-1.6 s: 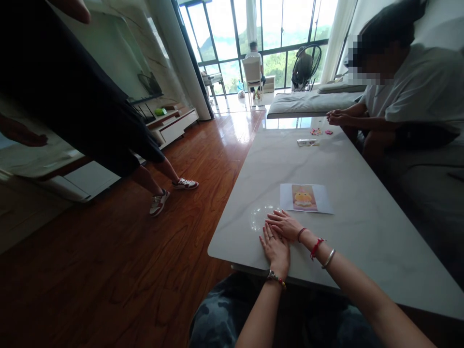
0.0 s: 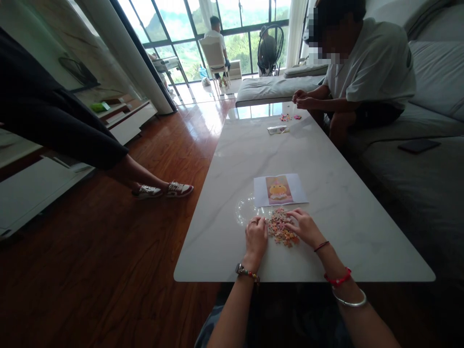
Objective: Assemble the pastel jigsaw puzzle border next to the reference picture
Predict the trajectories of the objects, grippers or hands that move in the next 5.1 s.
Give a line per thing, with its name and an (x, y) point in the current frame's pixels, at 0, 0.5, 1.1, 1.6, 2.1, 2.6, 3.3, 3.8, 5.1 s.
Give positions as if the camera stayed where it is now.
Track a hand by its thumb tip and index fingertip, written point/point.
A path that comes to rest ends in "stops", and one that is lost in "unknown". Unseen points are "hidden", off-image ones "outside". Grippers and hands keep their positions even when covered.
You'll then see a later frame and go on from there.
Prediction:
pile of pastel jigsaw pieces: (281, 226) (279, 225) (276, 228) (280, 226) (280, 226) (279, 218) (279, 204) (279, 209) (277, 205)
left hand: (265, 225)/(266, 219) (266, 222)/(268, 222) (262, 221)/(264, 217) (260, 225)/(262, 225) (262, 228)/(264, 228) (273, 237)/(277, 220) (275, 220)/(275, 206) (260, 217)/(262, 207) (263, 228)/(265, 226)
right hand: (287, 224)/(285, 214) (285, 243)/(280, 219) (274, 221)/(272, 221) (281, 213)/(280, 215) (290, 221)/(286, 218) (278, 239)/(275, 221) (275, 220)/(273, 205) (288, 211)/(283, 203) (275, 201)/(278, 200)

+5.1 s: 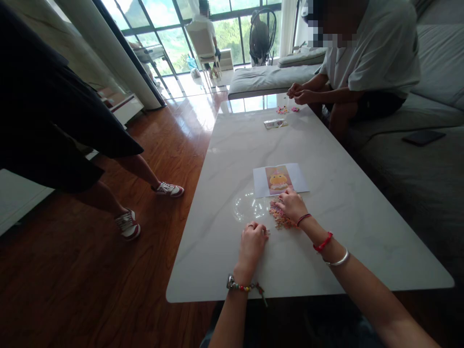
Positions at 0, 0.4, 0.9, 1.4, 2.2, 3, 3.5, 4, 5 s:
left hand: (266, 236)/(267, 233) (265, 236)/(266, 236) (266, 238)/(269, 235) (262, 235)/(266, 228) (265, 233)/(266, 225) (265, 239)/(269, 237) (267, 240)/(271, 236) (270, 248)/(273, 237) (271, 238)/(272, 236)
right hand: (277, 204)/(280, 203) (280, 224)/(278, 221) (284, 226)/(280, 224) (300, 205)/(298, 201) (290, 199)/(289, 198) (277, 233)/(278, 237) (277, 233)/(275, 237) (276, 238)/(273, 240) (275, 235)/(276, 238)

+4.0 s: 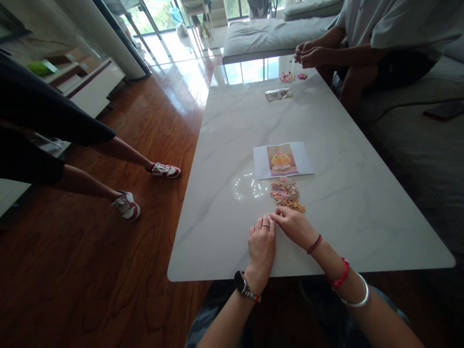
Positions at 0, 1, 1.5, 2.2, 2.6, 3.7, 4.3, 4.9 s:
left hand: (269, 230)/(273, 219) (271, 220)/(272, 218) (271, 220)/(271, 220) (271, 220)/(271, 220) (271, 219)/(271, 220) (279, 230)/(278, 217) (273, 224)/(274, 214) (264, 223)/(268, 215)
right hand: (276, 221)/(273, 222) (275, 217)/(276, 219) (279, 217)/(280, 218) (280, 218)/(282, 220) (281, 218)/(282, 219) (289, 183)/(288, 180) (282, 179)/(282, 180) (286, 181)/(288, 181)

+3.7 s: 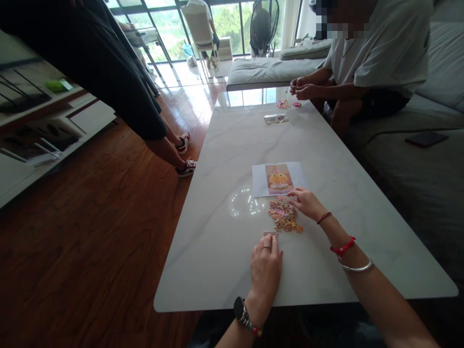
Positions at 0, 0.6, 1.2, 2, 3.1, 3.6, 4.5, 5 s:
left hand: (279, 252)/(277, 237) (273, 244)/(273, 234) (264, 243)/(267, 235) (266, 244)/(270, 236) (271, 247)/(277, 236) (268, 232)/(272, 223) (271, 214)/(274, 204) (277, 211)/(280, 204)
right hand: (288, 201)/(286, 199) (281, 197)/(280, 198) (285, 199)/(287, 200) (282, 197)/(278, 199) (307, 212)/(304, 212) (289, 200)/(286, 200) (282, 202)/(281, 204) (294, 207)/(291, 205)

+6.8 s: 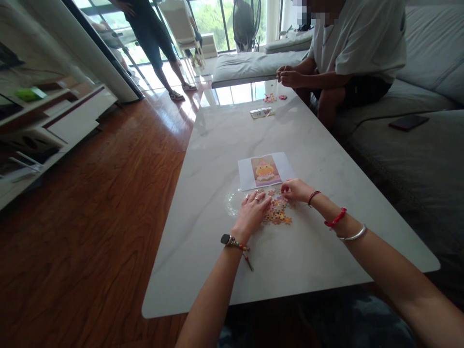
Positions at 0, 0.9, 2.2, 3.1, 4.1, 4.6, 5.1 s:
left hand: (269, 208)/(274, 199) (265, 242)/(267, 229) (259, 247)/(263, 234) (249, 241)/(258, 234) (245, 226)/(252, 219) (257, 239)/(265, 232) (259, 249)/(268, 238)
right hand: (285, 195)/(282, 194) (282, 199)/(282, 197) (266, 228)/(262, 231) (282, 210)/(274, 204) (265, 195)/(263, 194) (267, 198)/(267, 199) (274, 232)/(271, 234)

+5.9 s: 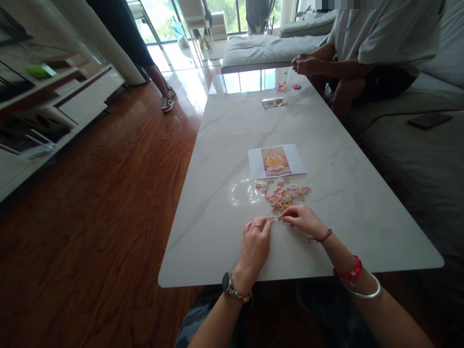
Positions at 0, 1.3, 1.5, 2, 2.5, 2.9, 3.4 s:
strip of jigsaw border pieces: (274, 219) (263, 220) stops
left hand: (267, 231)/(274, 223) (248, 202)/(252, 196) (250, 203)/(253, 197) (250, 206)/(255, 200) (252, 208)/(257, 201) unknown
right hand: (283, 219)/(280, 220) (274, 182)/(271, 182) (274, 183)/(273, 182) (292, 173)/(289, 172) (275, 182)/(274, 183) (274, 185)/(272, 186) (268, 183)/(263, 180)

